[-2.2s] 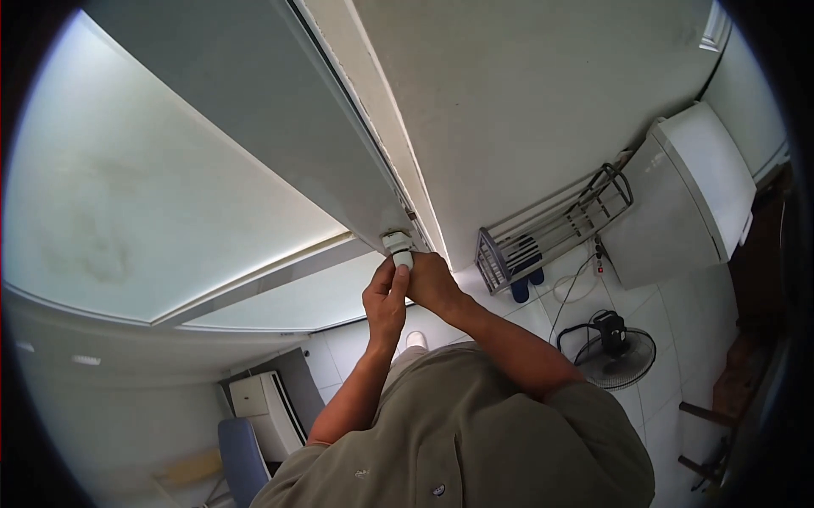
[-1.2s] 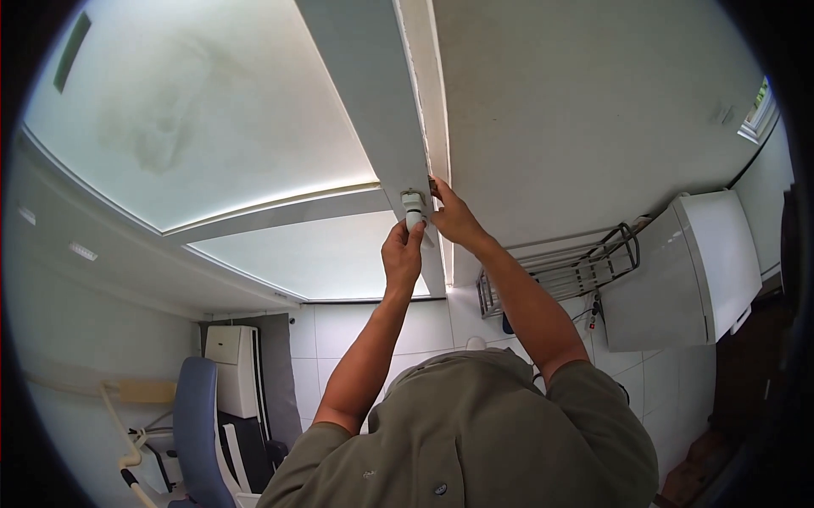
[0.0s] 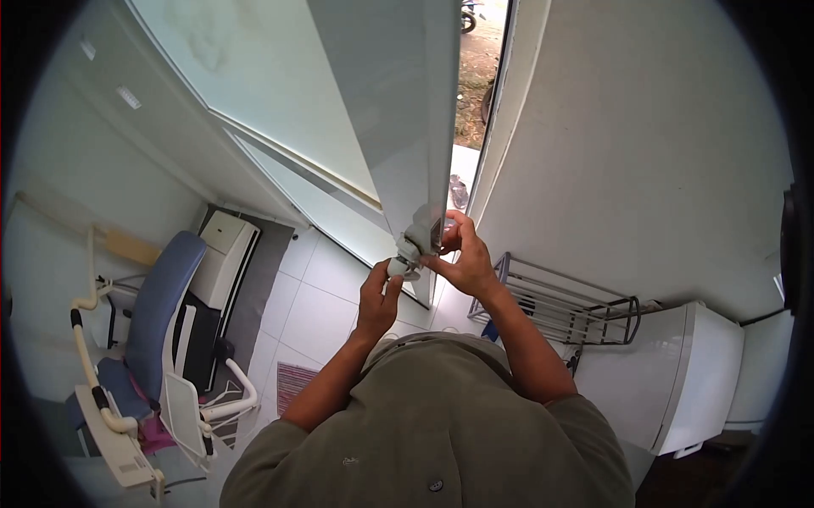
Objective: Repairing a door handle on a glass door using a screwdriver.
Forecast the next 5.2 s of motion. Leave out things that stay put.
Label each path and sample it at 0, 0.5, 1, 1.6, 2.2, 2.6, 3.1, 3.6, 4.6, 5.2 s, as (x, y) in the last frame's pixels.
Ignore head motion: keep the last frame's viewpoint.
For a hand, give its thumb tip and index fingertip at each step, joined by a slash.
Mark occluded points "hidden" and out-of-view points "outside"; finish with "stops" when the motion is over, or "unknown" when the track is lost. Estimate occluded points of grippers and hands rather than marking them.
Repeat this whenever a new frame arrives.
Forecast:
frosted glass door with white frame: (318, 159) (307, 205) (271, 233) (263, 241) (260, 242) (285, 221) (289, 208) (286, 207) (332, 180) (332, 192)
white lever door handle: (396, 269) (355, 306) (347, 320) (349, 329) (349, 324) (354, 317) (359, 313) (354, 311) (379, 296) (375, 305)
small white handle cover plate: (410, 250) (367, 296) hidden hidden hidden hidden hidden hidden (394, 277) (389, 289)
left hand: (401, 277)/(403, 264) (347, 314)/(350, 293) (343, 323)/(342, 303) (337, 324)/(339, 309) (345, 326)/(345, 309) (353, 322)/(352, 306) (358, 317)/(357, 302) (353, 312)/(352, 297) (391, 296)/(377, 285) (388, 305)/(374, 299)
right hand: (427, 259)/(443, 213) (393, 280)/(379, 234) (404, 275)/(376, 246) (393, 280)/(393, 261) (380, 256)/(383, 252) (384, 226)/(387, 233) (383, 225)/(384, 233) (405, 274)/(393, 238) (416, 288)/(406, 251) (413, 300)/(398, 266)

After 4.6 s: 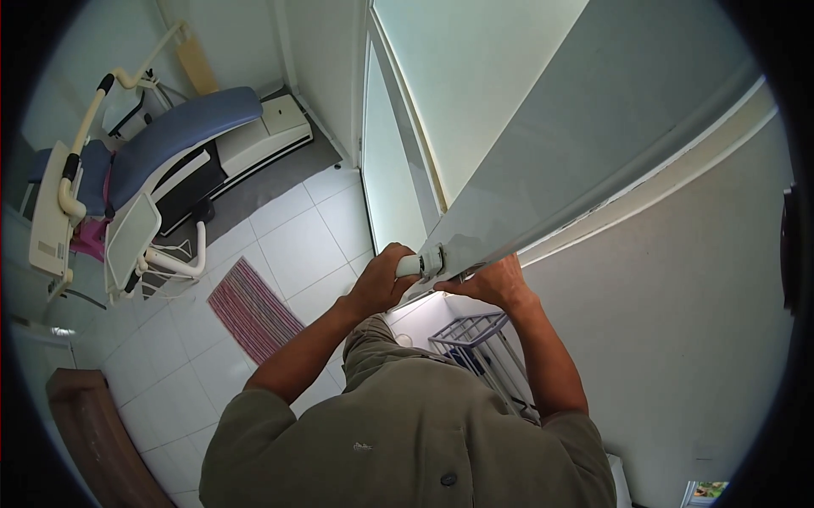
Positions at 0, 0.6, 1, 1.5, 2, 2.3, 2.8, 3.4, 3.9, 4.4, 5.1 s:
frosted glass door with white frame: (445, 146) (437, 155) (436, 152) (433, 154) stops
white lever door handle: (406, 267) (398, 272) (396, 274) (393, 272) (395, 274) (395, 276) (394, 276) (394, 279) (393, 280) (393, 278) (378, 274)
small white handle cover plate: (431, 262) (419, 268) (418, 268) (421, 266) (425, 270) (426, 270) (426, 270) (425, 273) (425, 272) (422, 271) (403, 268)
left hand: (416, 275)/(411, 257) (409, 280)/(400, 267) (407, 287)/(400, 269) (406, 280)/(402, 261) (402, 284)/(403, 271) (400, 286)/(403, 268) (407, 291)/(410, 264) (404, 292)/(409, 265) (393, 292)/(396, 270) (397, 294)/(405, 272) (381, 290)/(387, 266)
right hand: (442, 284)/(457, 248) (432, 292)/(441, 255) (430, 293)/(440, 258) (428, 294)/(444, 258) (430, 292)/(448, 261) (433, 290)/(449, 257) (428, 285)/(446, 260) (422, 279)/(443, 261) (423, 280)/(451, 252) (421, 280)/(451, 252) (405, 275)/(444, 243)

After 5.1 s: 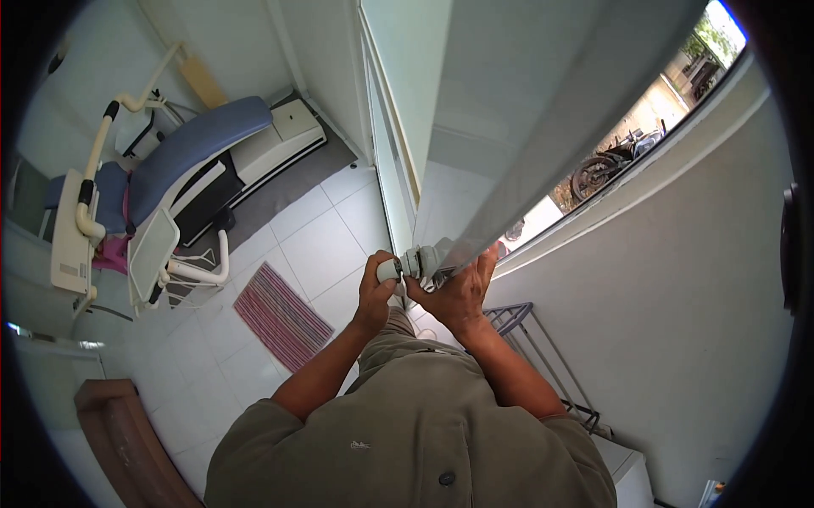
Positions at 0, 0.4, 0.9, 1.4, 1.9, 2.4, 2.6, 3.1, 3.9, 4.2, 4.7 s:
frosted glass door with white frame: (432, 152) (406, 143) (362, 140) (373, 145) (409, 156) (432, 157) (429, 157) stops
white lever door handle: (387, 272) (372, 267) (367, 267) (370, 271) (371, 269) (376, 267) (376, 267) (374, 269) (372, 272) (369, 273) (367, 291)
small white handle cover plate: (411, 264) (394, 261) (394, 261) (395, 260) (396, 260) (402, 257) (401, 257) (399, 258) (396, 259) (393, 258) (371, 258)
left hand: (391, 287)/(396, 264) (375, 283)/(381, 259) (370, 284)/(377, 258) (378, 282)/(382, 257) (387, 279)/(384, 255) (389, 279)/(390, 251) (382, 282)/(387, 249) (375, 283)/(377, 251) (399, 278)/(390, 247) (394, 275)/(389, 250) (369, 267)/(372, 250)
right hand: (414, 272)/(448, 237) (394, 273)/(438, 232) (390, 271)/(440, 237) (395, 269)/(440, 239) (405, 272)/(440, 239) (412, 271)/(444, 239) (410, 272)/(444, 239) (409, 271)/(444, 237) (412, 276)/(443, 239) (415, 275)/(444, 238) (423, 277)/(450, 239)

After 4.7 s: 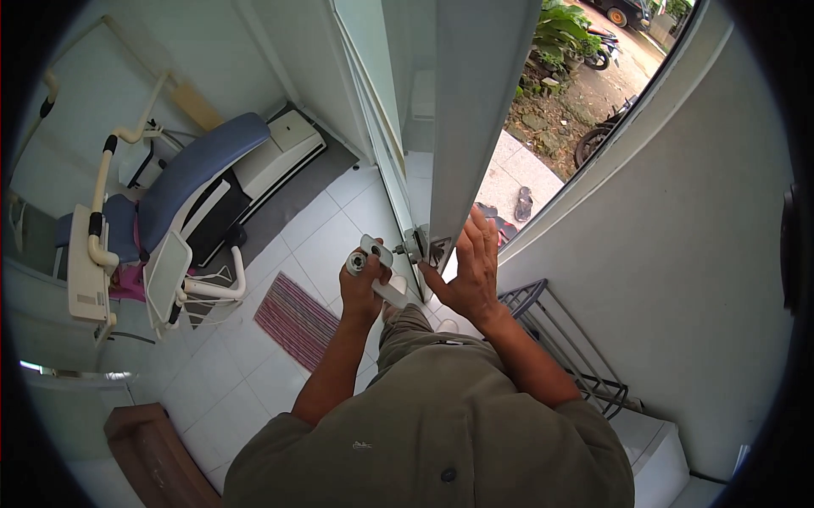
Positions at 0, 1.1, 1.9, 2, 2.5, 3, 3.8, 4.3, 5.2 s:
frosted glass door with white frame: (413, 146) (298, 125) (298, 125) hidden hidden hidden hidden hidden hidden
white lever door handle: (376, 283) (279, 391) (195, 448) (186, 447) (167, 454) (121, 413) (98, 374) (83, 337) (78, 315)
small white handle cover plate: (376, 250) (271, 364) hidden hidden hidden hidden hidden hidden hidden
left hand: (375, 259)/(377, 243) (275, 363)/(281, 357) (183, 454)/(180, 438) (179, 458)/(174, 440) (165, 466)/(158, 454) (116, 414)/(115, 408) (95, 377)/(93, 373) (81, 335)/(80, 333) (76, 313)/(77, 311)
right hand: (428, 263)/(449, 220) (280, 383)/(254, 354) (181, 394)/(183, 392) (170, 396)/(173, 394) (192, 363)/(191, 359) (208, 347)/(208, 345) (127, 327)/(130, 325) (93, 285)/(94, 285) (70, 256)/(71, 255)

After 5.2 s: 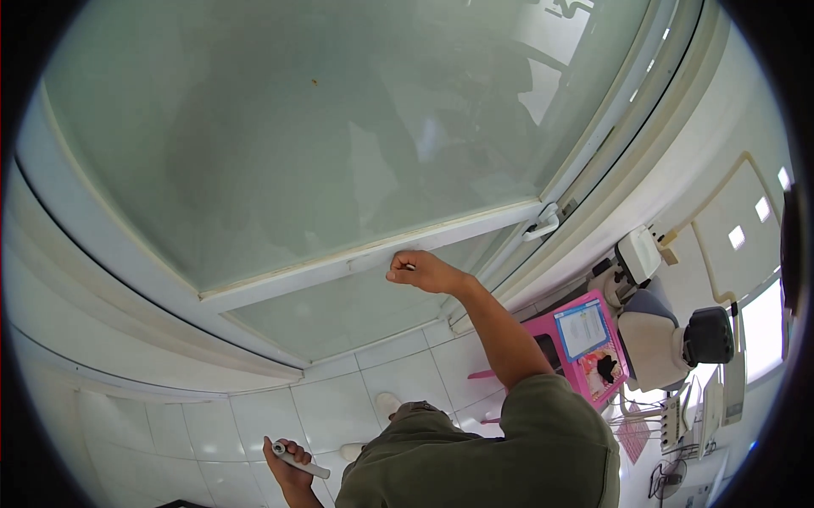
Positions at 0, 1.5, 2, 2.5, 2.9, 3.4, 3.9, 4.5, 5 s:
white lever door handle: (300, 462) (242, 505) outside (135, 504) hidden hidden hidden hidden (30, 329)
left hand: (262, 439)/(281, 445) (215, 505)/(223, 503) outside/(149, 507) outside/(127, 507) unknown
right hand: (390, 282)/(398, 280) (312, 399)/(320, 391) (255, 390)/(267, 379) (124, 427)/(129, 420) (125, 393)/(132, 385) (124, 400)/(129, 392) (63, 389)/(67, 388) (62, 354)/(63, 357) (74, 326)/(79, 329)

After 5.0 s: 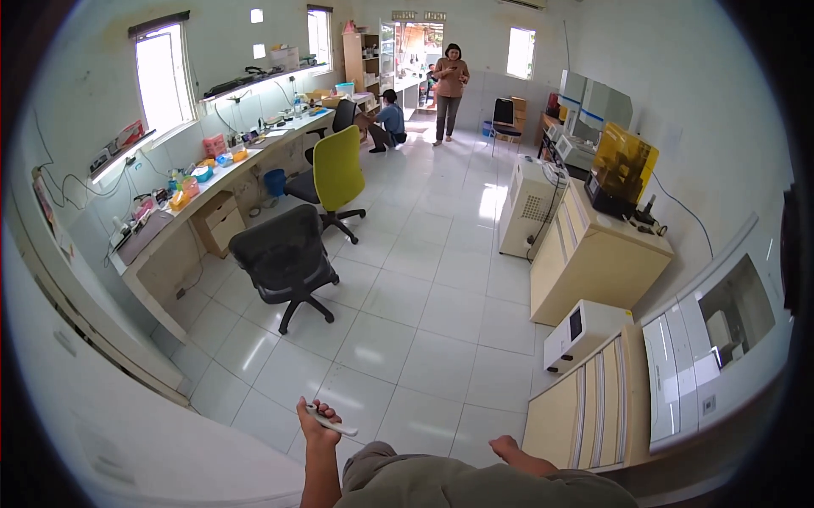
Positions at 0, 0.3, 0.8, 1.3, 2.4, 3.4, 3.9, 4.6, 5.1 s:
white lever door handle: (331, 422) (358, 373) (399, 283) (393, 240) (418, 228) (410, 181) (402, 178) (407, 193) (417, 219)
small white handle cover plate: hidden hidden hidden hidden hidden (413, 179) (414, 187) (416, 196) (424, 234)
left hand: (301, 400)/(312, 406) (335, 352)/(344, 357) (400, 260)/(411, 268) (398, 222)/(409, 230) (426, 213)/(432, 221) (417, 171)/(415, 175) (412, 168)/(410, 173) (413, 196)/(415, 193) (415, 225)/(419, 225)
right hand: (489, 444)/(495, 449) (476, 395)/(480, 403) (473, 357)/(471, 367) (419, 224)/(418, 224) (427, 221)/(430, 222) (405, 180)/(415, 168) (418, 174)/(423, 173) (419, 188)/(417, 189) (436, 228)/(439, 231)

